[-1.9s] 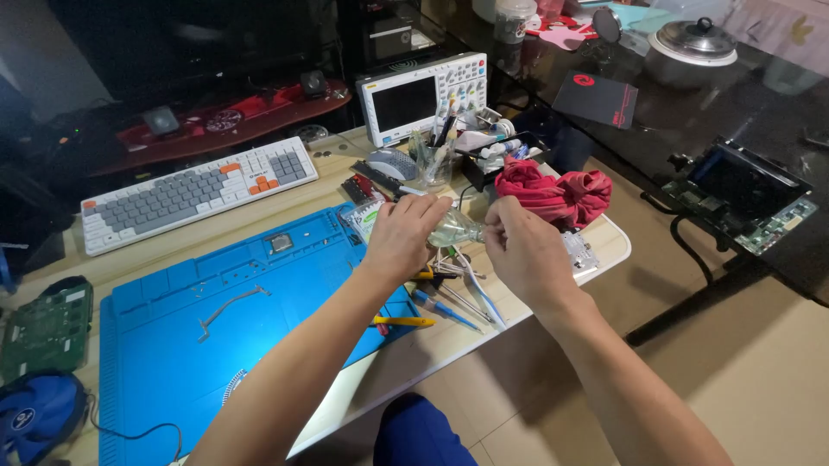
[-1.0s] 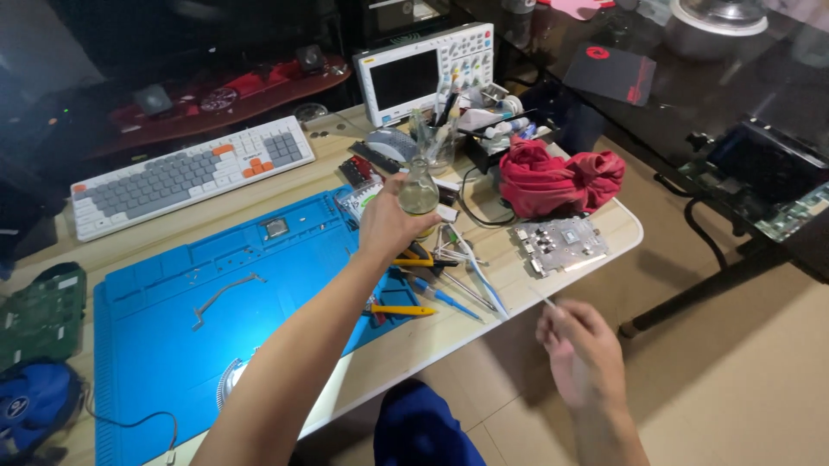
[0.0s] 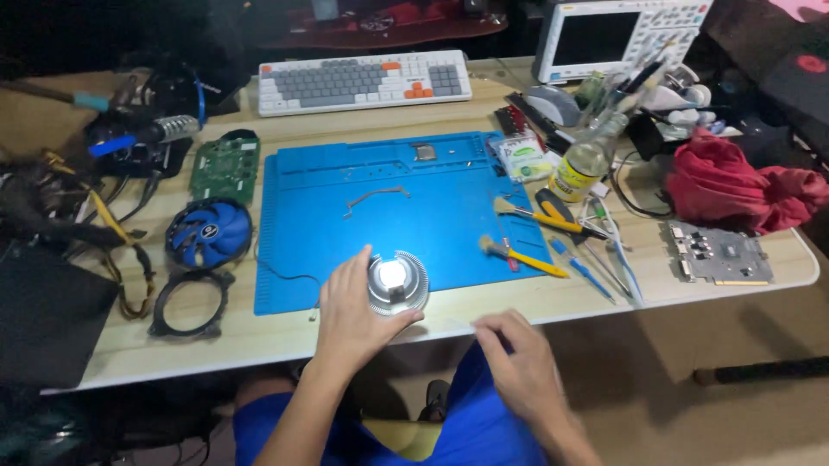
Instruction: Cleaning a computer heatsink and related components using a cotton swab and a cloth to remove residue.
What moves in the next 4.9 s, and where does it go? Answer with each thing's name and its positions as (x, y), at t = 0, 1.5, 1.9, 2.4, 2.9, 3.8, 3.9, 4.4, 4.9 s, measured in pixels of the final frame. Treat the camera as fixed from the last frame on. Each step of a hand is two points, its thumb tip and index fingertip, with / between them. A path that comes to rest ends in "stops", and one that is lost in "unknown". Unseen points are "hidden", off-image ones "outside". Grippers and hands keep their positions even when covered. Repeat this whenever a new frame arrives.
white cotton swab: (466, 331) (410, 288) (397, 294) (399, 293) (417, 299) (412, 297) (417, 291) (412, 304) (418, 295)
round finned aluminum heatsink: (395, 282) (376, 277) (378, 273) (379, 271) (378, 270) (385, 269) (383, 270) (383, 272) (378, 276)
left hand: (420, 317)/(368, 248) (416, 325)/(391, 260) (417, 322)/(384, 264) (415, 316)/(385, 267) (420, 323)/(386, 263) stops
right hand: (480, 330)/(472, 330) (419, 293)/(418, 298) (407, 299)/(407, 308) (415, 304)/(411, 306) (426, 302)/(426, 308) (423, 293)/(422, 301) (429, 294)/(427, 299) (420, 307)/(418, 315) (426, 291)/(430, 296)

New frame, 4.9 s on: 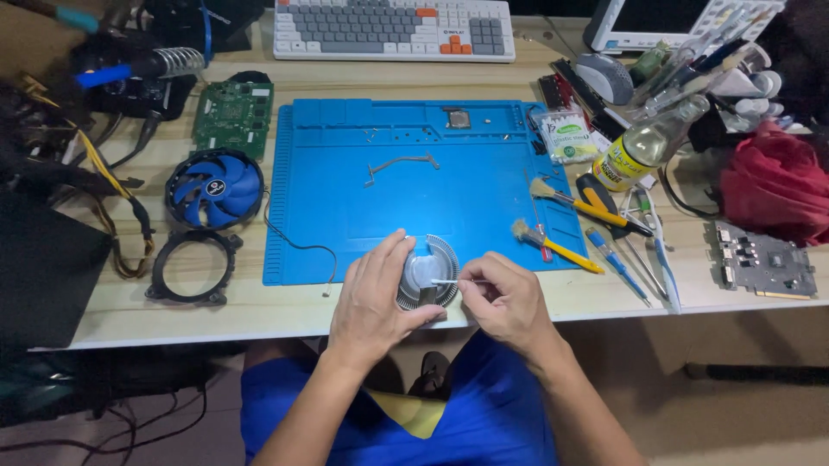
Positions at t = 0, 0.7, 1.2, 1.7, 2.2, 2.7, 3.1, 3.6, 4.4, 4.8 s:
white cotton swab: (446, 282) (436, 264) (431, 265) (431, 263) (430, 265) (430, 279) (442, 287) (443, 297) (445, 285) (449, 285)
right hand: (455, 279)/(459, 285) (449, 262)/(449, 267) (446, 260)/(442, 267) (446, 255)/(441, 261) (444, 261)/(440, 265) (440, 277)/(438, 282) (450, 292)/(445, 295) (454, 304)/(449, 312) (461, 293)/(454, 304) (461, 288)/(458, 294)

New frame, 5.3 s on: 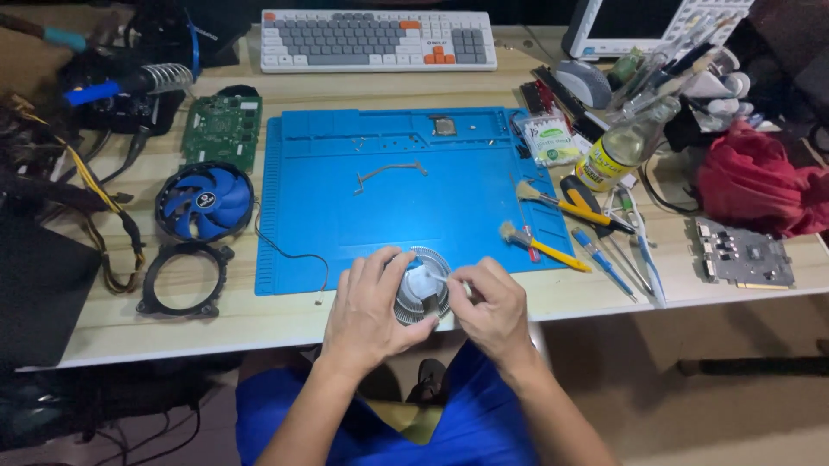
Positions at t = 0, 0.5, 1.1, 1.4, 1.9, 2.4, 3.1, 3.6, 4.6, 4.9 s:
white cotton swab: (442, 278) (441, 272) (440, 270) (441, 273) (442, 281) (440, 281) (443, 290) (426, 290) (434, 284) (440, 288)
right hand: (450, 278)/(449, 283) (451, 271)/(452, 276) (452, 269)/(452, 275) (453, 273)/(454, 279) (455, 284)/(448, 284) (449, 286)/(441, 287) (458, 298)/(452, 299) (437, 299)/(432, 298) (448, 294)/(443, 295) (455, 298)/(450, 302)

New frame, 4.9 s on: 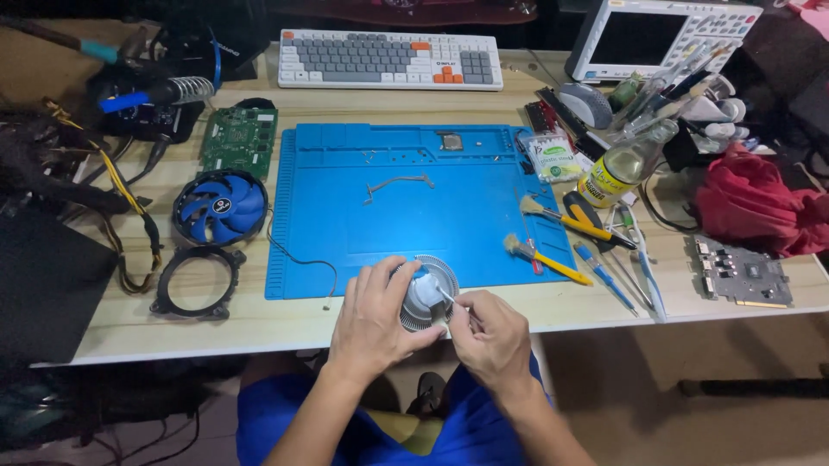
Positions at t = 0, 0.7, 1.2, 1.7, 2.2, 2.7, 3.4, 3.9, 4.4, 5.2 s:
white cotton swab: (447, 296) (442, 286) (433, 296) (486, 296) (487, 317) (447, 291) (446, 290) (434, 311) (440, 303) (432, 295)
right hand: (461, 307)/(457, 311) (456, 297)/(449, 293) (440, 301)/(438, 307) (494, 300)/(485, 295) (478, 316)/(493, 294) (455, 295)/(449, 293) (455, 297)/(449, 296) (448, 318)/(443, 320) (448, 302)/(444, 305) (445, 299)/(441, 307)

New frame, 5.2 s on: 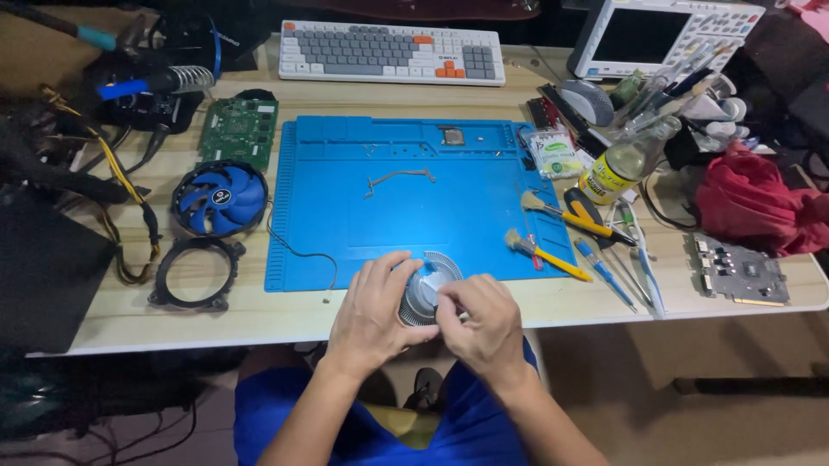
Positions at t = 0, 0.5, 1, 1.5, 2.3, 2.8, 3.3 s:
white cotton swab: (431, 289) (442, 291) (446, 297) (444, 304) (454, 298) (446, 307) (442, 302)
right hand: (444, 292)/(440, 300) (454, 296)/(448, 300) (461, 305)/(455, 305) (461, 314)/(456, 316) (467, 306)/(458, 302) (461, 317)/(455, 320) (461, 312)/(457, 317)

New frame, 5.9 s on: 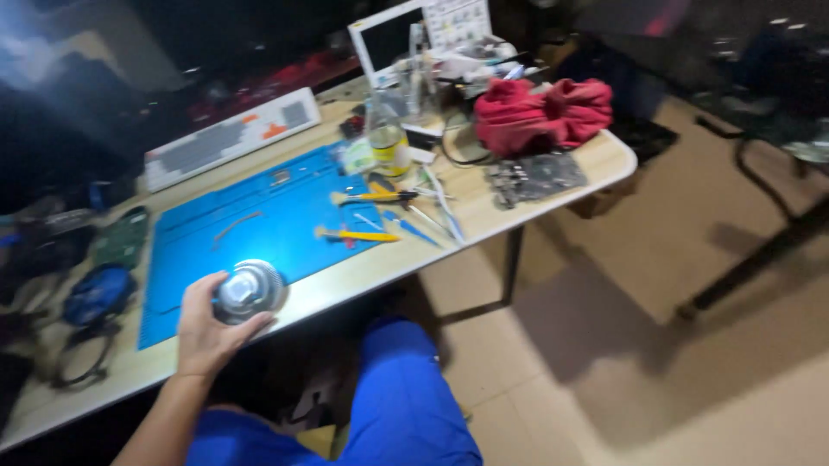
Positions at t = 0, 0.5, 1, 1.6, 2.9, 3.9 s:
round finned aluminum heatsink: (249, 293) (245, 308) (232, 317) (222, 315) (219, 317) (227, 316)
orange cloth: hidden hidden (488, 377) (237, 364) (407, 337) (382, 363)
left hand: (268, 321)/(222, 278) (267, 330)/(219, 292) (252, 344)/(214, 311) (245, 344)/(208, 290) (239, 346)/(201, 286) (244, 343)/(210, 288)

